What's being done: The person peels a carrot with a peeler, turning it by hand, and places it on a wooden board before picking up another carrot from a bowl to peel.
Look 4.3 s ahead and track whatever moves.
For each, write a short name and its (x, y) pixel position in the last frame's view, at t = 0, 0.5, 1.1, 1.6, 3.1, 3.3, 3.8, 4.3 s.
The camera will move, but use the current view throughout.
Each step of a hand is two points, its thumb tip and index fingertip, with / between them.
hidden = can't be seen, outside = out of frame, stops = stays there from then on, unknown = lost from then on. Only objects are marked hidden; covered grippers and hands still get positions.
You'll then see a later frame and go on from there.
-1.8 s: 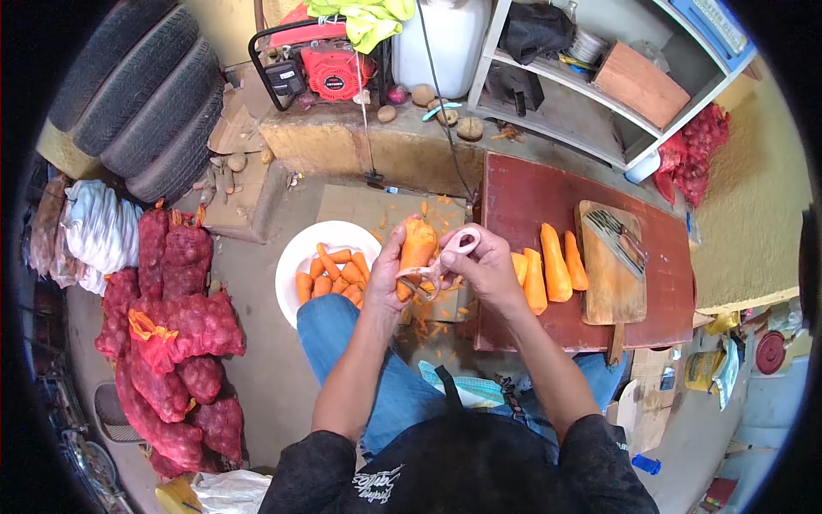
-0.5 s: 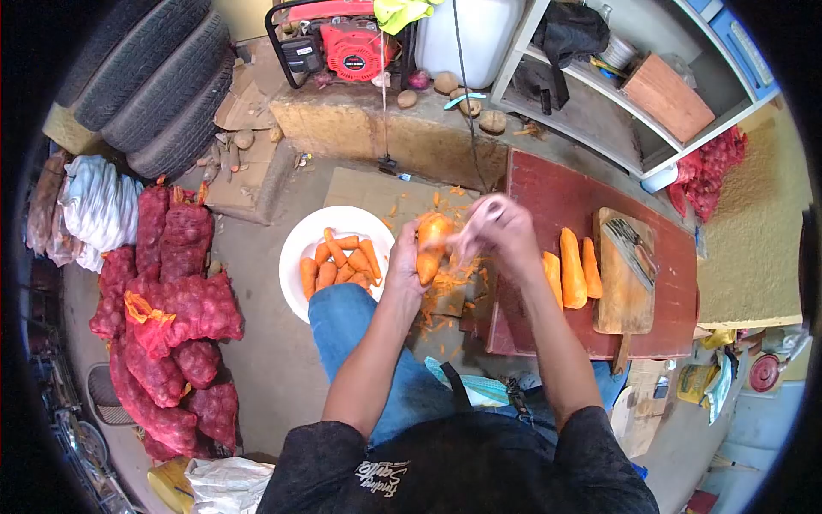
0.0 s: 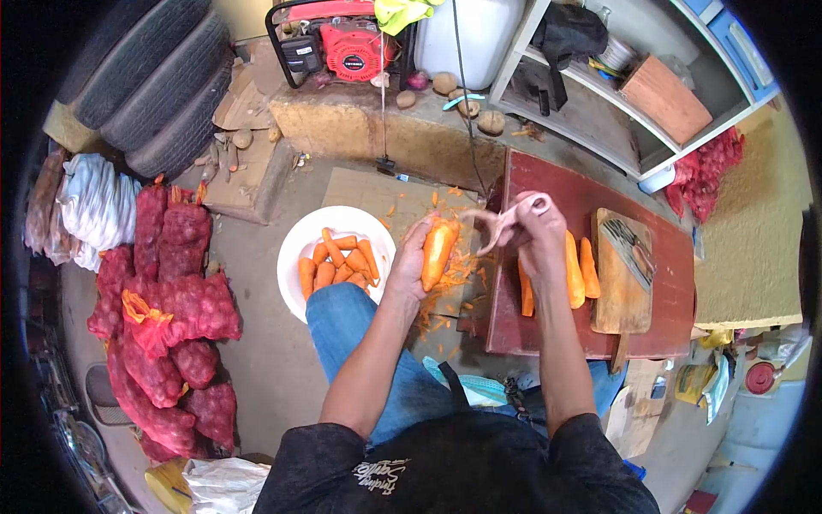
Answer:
pale pink Y-shaped peeler: (501, 221) (464, 237) (502, 198) (468, 260) (492, 214) (463, 254) (519, 214) (476, 230)
left hand: (425, 219)/(439, 216) (428, 217)/(445, 215) (421, 221)/(440, 220) (417, 215)/(433, 213) (422, 216)/(438, 221) (427, 215)/(444, 219) (429, 215)/(445, 220) (438, 210)/(460, 217)
right hand: (520, 204)/(518, 200) (476, 215)/(476, 211) (521, 182)/(522, 179) (477, 240)/(478, 236) (506, 197)/(507, 191) (474, 233)/(476, 223) (547, 206)/(537, 206) (489, 206)/(490, 210)

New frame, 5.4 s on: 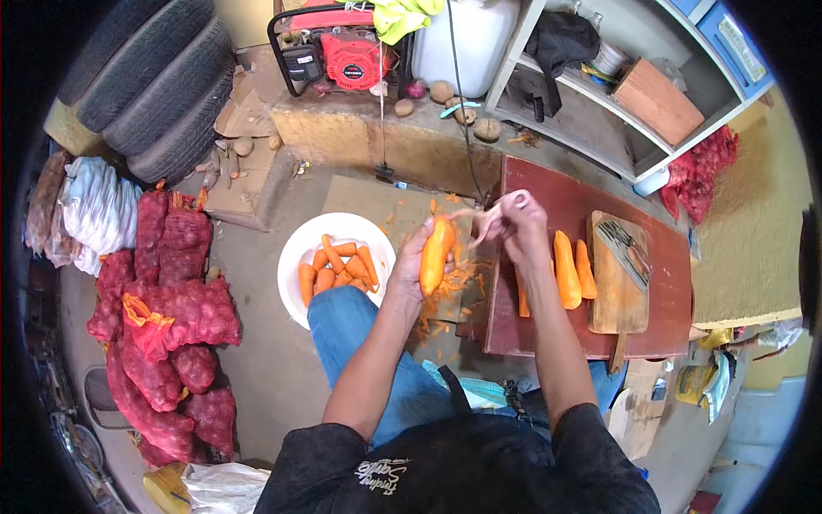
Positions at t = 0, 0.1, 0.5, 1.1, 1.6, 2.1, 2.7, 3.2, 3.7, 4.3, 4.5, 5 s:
large orange carrot: (435, 254) (437, 258) (437, 258) (441, 257) (443, 259) (449, 264) (447, 261) (454, 252) (448, 255) stops
pale pink Y-shaped peeler: (488, 218) (499, 205) (493, 198) (465, 247) (477, 211) (482, 208) (493, 209) (485, 218) (515, 206) (471, 226) (475, 226) (465, 227)
left hand: (426, 219)/(447, 220) (428, 223)/(450, 224) (429, 223)/(452, 226) (430, 221)/(457, 233) (432, 222)/(455, 230) (449, 230)/(463, 235) (464, 244)/(458, 227) (470, 263)/(461, 233) (452, 264)/(440, 234) (455, 260)/(444, 232) (453, 258)/(445, 234) (448, 263)/(439, 239)
right hand: (506, 199)/(507, 204) (518, 189)/(517, 195) (511, 181)/(511, 186) (480, 220)/(481, 227) (492, 185)/(495, 191) (495, 180)/(497, 187) (508, 185)/(511, 192) (494, 191)/(499, 197) (528, 184)/(529, 190) (478, 200)/(483, 203) (485, 201)/(488, 204) (472, 204)/(478, 201)

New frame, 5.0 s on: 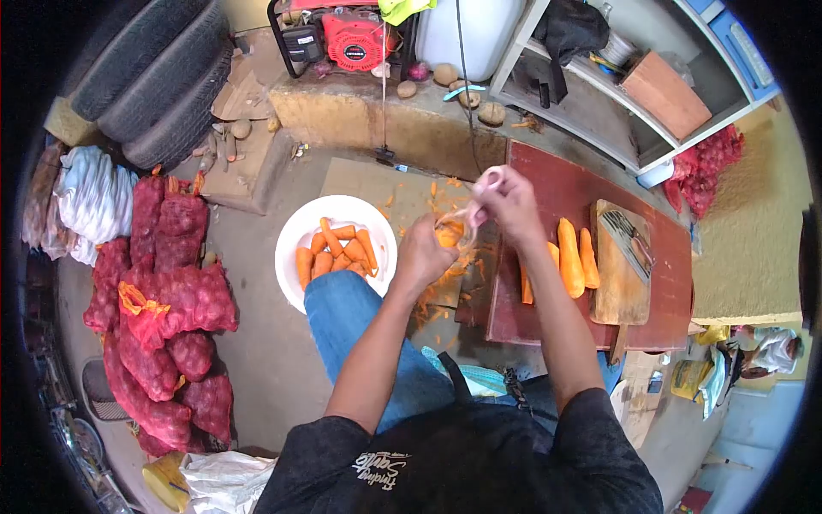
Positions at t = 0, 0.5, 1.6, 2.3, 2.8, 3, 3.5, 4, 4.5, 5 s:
pale pink Y-shaped peeler: (470, 211) (477, 213) (483, 211) (494, 210) (507, 202) (499, 200) (501, 190) (485, 200) (494, 208) (496, 192)
left hand: (451, 248)/(442, 222) (454, 250)/(446, 222) (455, 252)/(444, 221) (454, 252)/(443, 219) (460, 256)/(455, 230) (459, 252)/(456, 229) (455, 248)/(458, 221) (448, 240)/(458, 219) (441, 238)/(451, 206) (440, 243)/(457, 214)
right hand: (477, 187)/(484, 185) (490, 191)/(493, 194) (492, 186)/(496, 191) (503, 189)/(506, 193) (519, 181)/(522, 184) (515, 178)/(518, 183) (520, 167)/(520, 174) (502, 177)/(505, 183) (513, 186)/(515, 191) (512, 170)/(514, 175)

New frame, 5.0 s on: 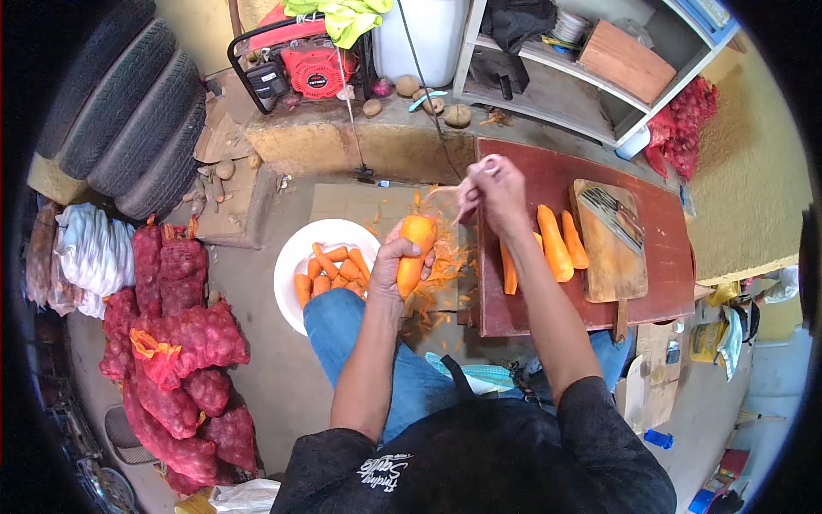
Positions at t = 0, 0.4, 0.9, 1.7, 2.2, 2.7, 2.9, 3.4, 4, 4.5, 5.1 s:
pale pink Y-shaped peeler: (461, 191) (462, 196) (469, 188) (447, 206) (461, 204) (429, 242) (430, 219) (439, 241) (461, 205) (438, 225) (450, 219)
left hand: (414, 250)/(428, 219) (409, 245)/(424, 224) (400, 246)/(416, 227) (397, 235)/(419, 226) (390, 220)/(410, 222) (395, 215)/(422, 218) (397, 213)/(417, 216) (399, 217)/(416, 221) (398, 220)/(410, 224) stops
right hand: (473, 167)/(476, 172) (473, 176)/(477, 178) (482, 165)/(486, 170) (461, 180)/(466, 186) (475, 179)/(480, 181) (428, 217)/(432, 213) (436, 190)/(441, 188) (443, 212)/(449, 211) (472, 177)/(476, 180) (443, 200)/(449, 198) (460, 192)/(465, 191)

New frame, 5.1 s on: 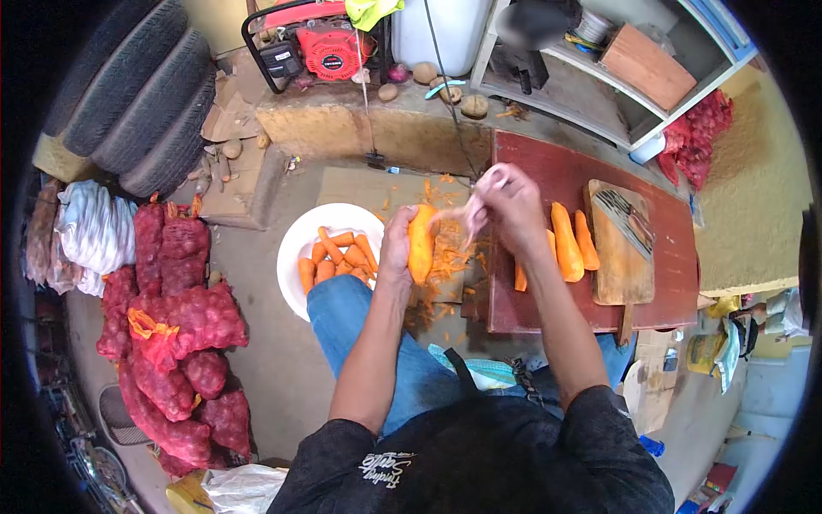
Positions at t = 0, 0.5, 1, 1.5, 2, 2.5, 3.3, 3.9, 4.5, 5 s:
pale pink Y-shaped peeler: (467, 211) (461, 221) (489, 208) (454, 225) (492, 181) (482, 195) (455, 240) (498, 191) (483, 196) (492, 194)
left hand: (408, 208)/(423, 211) (412, 207)/(421, 212) (408, 205)/(427, 213) (415, 200)/(436, 206) (413, 206)/(433, 219) (413, 206)/(437, 218) (423, 210)/(439, 207) (422, 209)/(441, 215) (422, 207)/(436, 214) (413, 207)/(434, 212)
right hand: (479, 184)/(485, 183) (467, 197)/(475, 192) (504, 190)/(509, 190) (465, 197)/(472, 199) (509, 160)/(514, 166) (499, 173)/(504, 177) (467, 215)/(473, 214) (515, 170)/(517, 174) (504, 172)/(508, 176) (513, 171)/(517, 175)

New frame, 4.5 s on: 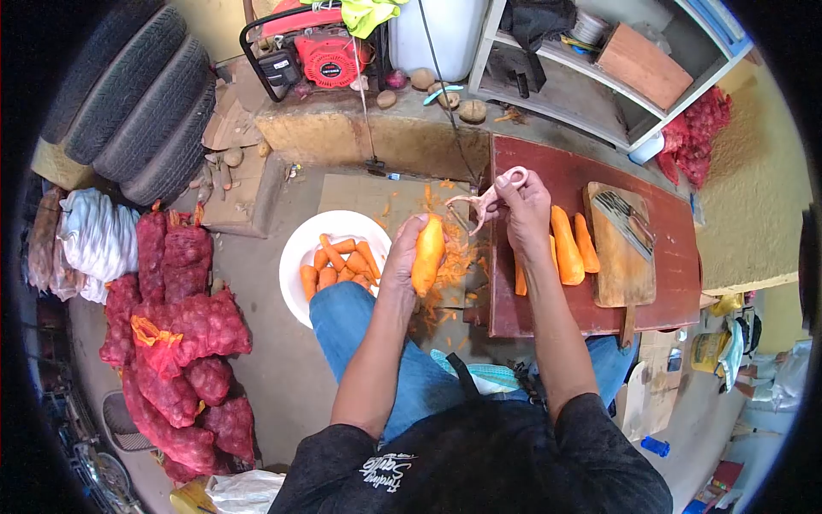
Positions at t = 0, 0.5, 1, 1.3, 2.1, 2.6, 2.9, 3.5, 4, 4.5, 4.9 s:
pale pink Y-shaped peeler: (482, 202) (490, 199) (480, 201) (465, 220) (459, 251) (470, 236) (481, 217) (498, 229) (480, 234) (489, 194) (496, 204)
left hand: (421, 214)/(435, 221) (412, 214)/(433, 219) (405, 213)/(429, 218) (404, 210)/(428, 212) (421, 211)/(440, 216) (419, 209)/(444, 216) (409, 212)/(439, 218) (402, 208)/(427, 205) (411, 212)/(446, 214) (412, 212)/(442, 217) (410, 214)/(442, 220)
right hand: (502, 177)/(506, 181) (510, 176)/(514, 180) (498, 182)/(500, 186) (484, 198)/(487, 198) (473, 226)/(476, 221) (484, 210)/(486, 204) (495, 198)/(500, 194) (526, 205)/(521, 208) (501, 206)/(501, 213) (511, 172)/(511, 180) (514, 186)/(514, 193)

